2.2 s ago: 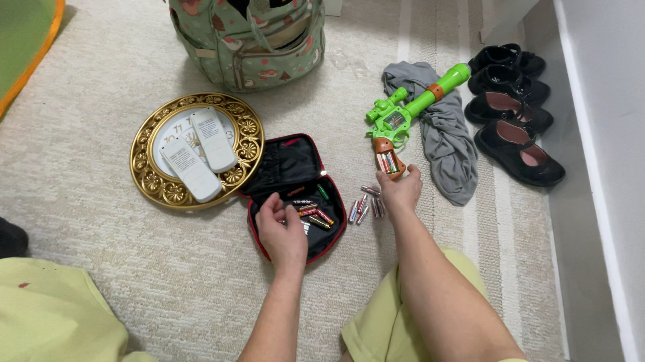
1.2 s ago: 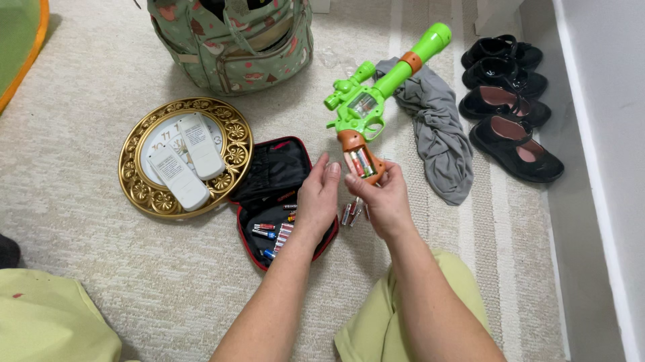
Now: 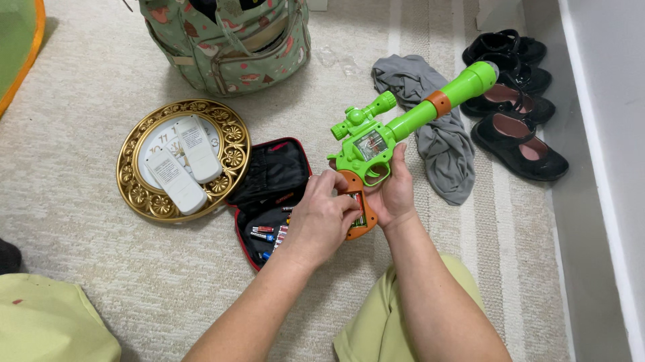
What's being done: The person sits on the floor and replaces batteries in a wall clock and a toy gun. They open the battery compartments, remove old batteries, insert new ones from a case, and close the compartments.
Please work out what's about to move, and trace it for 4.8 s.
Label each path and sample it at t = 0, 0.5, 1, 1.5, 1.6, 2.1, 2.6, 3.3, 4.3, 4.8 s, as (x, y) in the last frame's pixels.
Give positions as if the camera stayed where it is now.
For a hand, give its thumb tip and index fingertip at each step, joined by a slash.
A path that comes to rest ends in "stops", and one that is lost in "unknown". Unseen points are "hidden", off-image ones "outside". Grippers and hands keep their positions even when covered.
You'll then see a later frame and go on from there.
green toy gun: (381, 139) (380, 139) (379, 139) (382, 139) (382, 139) (383, 137) (386, 137) (425, 129) (410, 131) (399, 131)
white and red battery: (356, 168) (356, 168) (356, 168) (356, 168) (356, 168) (356, 168) (356, 168) (356, 168) (380, 195) (375, 203)
left hand: (359, 218)/(355, 208) (354, 218)/(349, 216) (356, 214)/(348, 214) (358, 223)/(355, 211) (360, 223)/(358, 211) (359, 222)/(364, 208) (363, 217)/(362, 211) (342, 201)/(344, 197) (377, 210)/(372, 209) (363, 205)/(361, 206)
right hand: (406, 142)/(358, 138) (406, 142)/(361, 136) (404, 143)/(364, 135) (406, 142)/(363, 134) (406, 141)/(363, 135) (408, 140)/(363, 133) (410, 140)/(364, 134) (450, 136)/(397, 129) (437, 135)/(389, 125) (424, 132)/(380, 127)

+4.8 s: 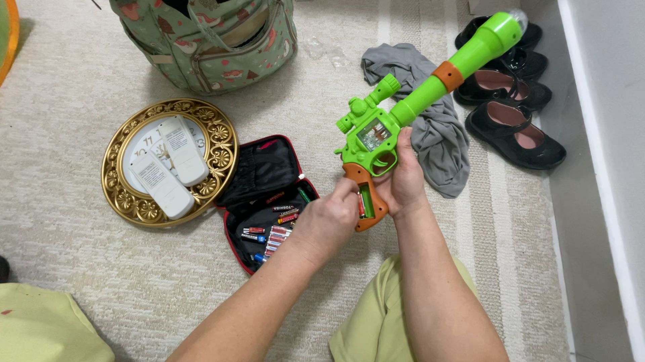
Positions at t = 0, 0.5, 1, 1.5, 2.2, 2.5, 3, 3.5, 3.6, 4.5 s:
green toy gun: (385, 126) (380, 127) (376, 128) (380, 128) (378, 129) (380, 129) (381, 127) (381, 126) (381, 126) (373, 117)
left hand: (350, 204)/(349, 205) (347, 211)/(347, 213) (347, 212)/(348, 212) (355, 218)/(358, 209) (358, 217)/(359, 208) (357, 221)/(363, 211) (358, 215)/(356, 205) (359, 195)/(351, 185) (359, 194)/(350, 183) (365, 195)/(366, 189)
right hand: (411, 126)/(366, 122) (405, 129)/(362, 124) (399, 129)/(357, 128) (404, 128)/(361, 123) (403, 129)/(359, 127) (405, 128)/(363, 124) (406, 127)/(363, 122) (391, 131)/(378, 123) (391, 132)/(380, 122) (369, 139)/(379, 122)

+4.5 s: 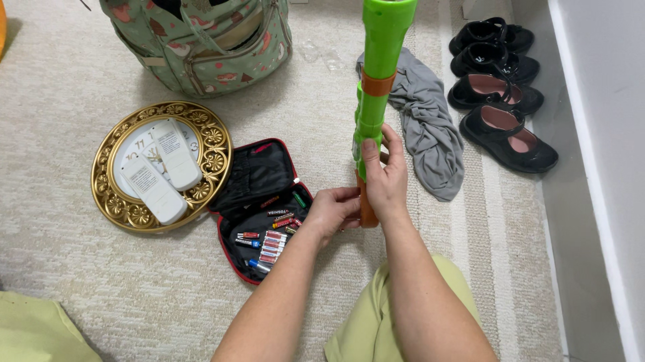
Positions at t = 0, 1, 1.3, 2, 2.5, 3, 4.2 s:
green toy gun: (371, 121) (384, 126) (397, 126) (410, 124) (401, 125) (383, 128) (338, 130)
left hand: (363, 198)/(364, 192) (356, 198)/(356, 188) (344, 200)/(336, 178) (371, 199)/(365, 192) (374, 196)/(361, 187) (368, 194)/(365, 185) (361, 186)/(372, 181)
right hand: (367, 142)/(377, 125) (388, 136)/(391, 123) (420, 131)/(389, 120) (436, 131)/(400, 118) (427, 130)/(392, 118) (396, 134)/(387, 120) (339, 157)/(357, 129)

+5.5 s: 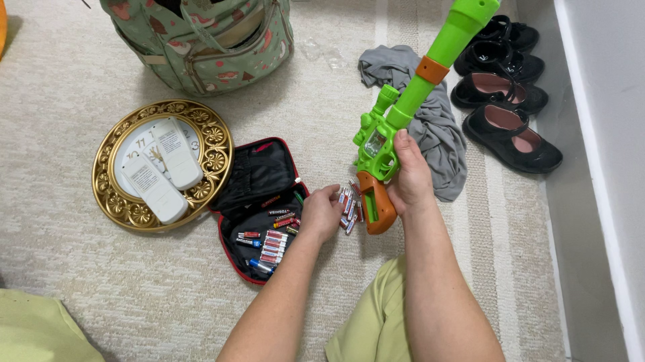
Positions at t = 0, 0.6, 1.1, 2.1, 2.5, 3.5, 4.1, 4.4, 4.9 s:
green toy gun: (388, 129) (369, 135) (350, 140) (312, 125) (323, 126) stops
left hand: (341, 204)/(337, 186) (347, 195)/(341, 180) (331, 203)/(325, 181) (302, 175)/(300, 165) (307, 183)/(302, 171) (263, 219)/(260, 207) (233, 213)/(229, 198) (221, 218)/(204, 187) (231, 229)/(223, 204)
right hand: (403, 130)/(381, 127) (393, 135)/(358, 136) (373, 142)/(339, 144) (330, 200)/(317, 177) (336, 191)/(326, 170) (340, 180)/(341, 166) (325, 215)/(325, 198) (291, 250)/(289, 230) (304, 264)/(292, 252)

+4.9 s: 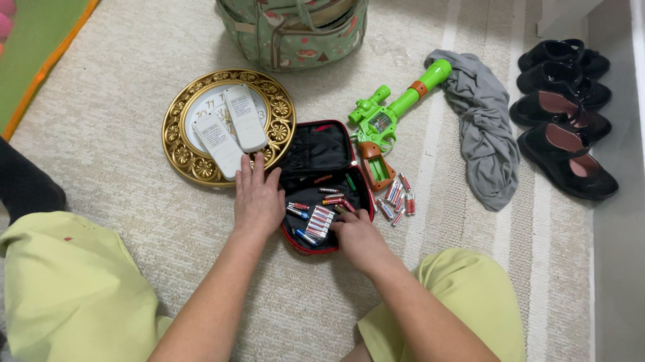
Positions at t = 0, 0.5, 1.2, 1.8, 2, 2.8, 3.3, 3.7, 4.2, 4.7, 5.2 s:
green toy gun: (387, 117) (387, 117) (387, 117) (387, 118) (396, 109) (382, 122) (370, 124) (373, 120) (400, 118) (388, 122) (385, 123)
silver battery with blue tip: (298, 212) (298, 212) (298, 212) (308, 181) (311, 172) (345, 187) (341, 168) (346, 171) (350, 186) stops
left hand: (282, 192)/(277, 168) (293, 206)/(295, 204) (293, 206)/(290, 208) (305, 189)/(301, 179) (310, 180)/(306, 176) (342, 198)/(339, 184) (335, 178)/(333, 168) (338, 181)/(338, 171) (353, 196)/(348, 188) (356, 203)/(353, 192) (350, 203)/(354, 193)
right hand: (343, 236)/(332, 224) (349, 233)/(338, 224) (370, 184)/(391, 151) (372, 181)/(391, 159) (372, 178)/(379, 163) (341, 202)/(372, 162) (328, 206)/(359, 168) (336, 201)/(356, 169) (382, 174)/(378, 157) (371, 179)/(370, 163) (370, 179)/(368, 163)

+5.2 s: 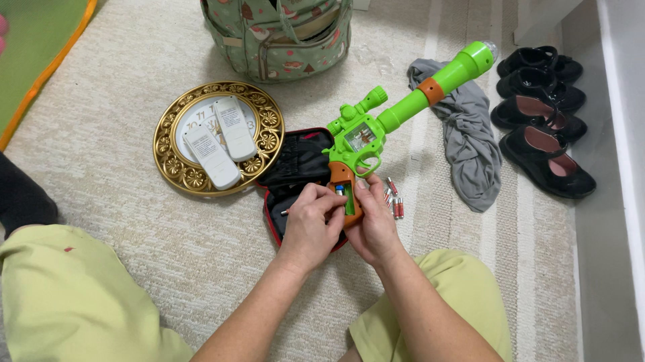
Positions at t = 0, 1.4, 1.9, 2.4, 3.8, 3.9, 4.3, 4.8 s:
green toy gun: (371, 130) (376, 133) (381, 132) (386, 130) (361, 141) (359, 140) (352, 139) (350, 138)
blue and silver battery: (301, 244) (301, 244) (301, 244) (299, 214) (313, 192) (315, 190) (328, 195) (333, 206)
left hand: (341, 208)/(345, 198) (286, 236)/(299, 224) (288, 236)/(296, 230) (291, 223)/(293, 211) (308, 189)/(317, 173) (312, 184)/(313, 174) (333, 196)/(323, 181) (337, 204)/(328, 188)
right hand: (360, 184)/(358, 169) (367, 178)/(361, 168) (370, 176)/(363, 165) (373, 176)/(364, 163) (360, 183)/(349, 177) (359, 184)/(348, 176) (353, 187)/(345, 178) (350, 190)/(345, 178)

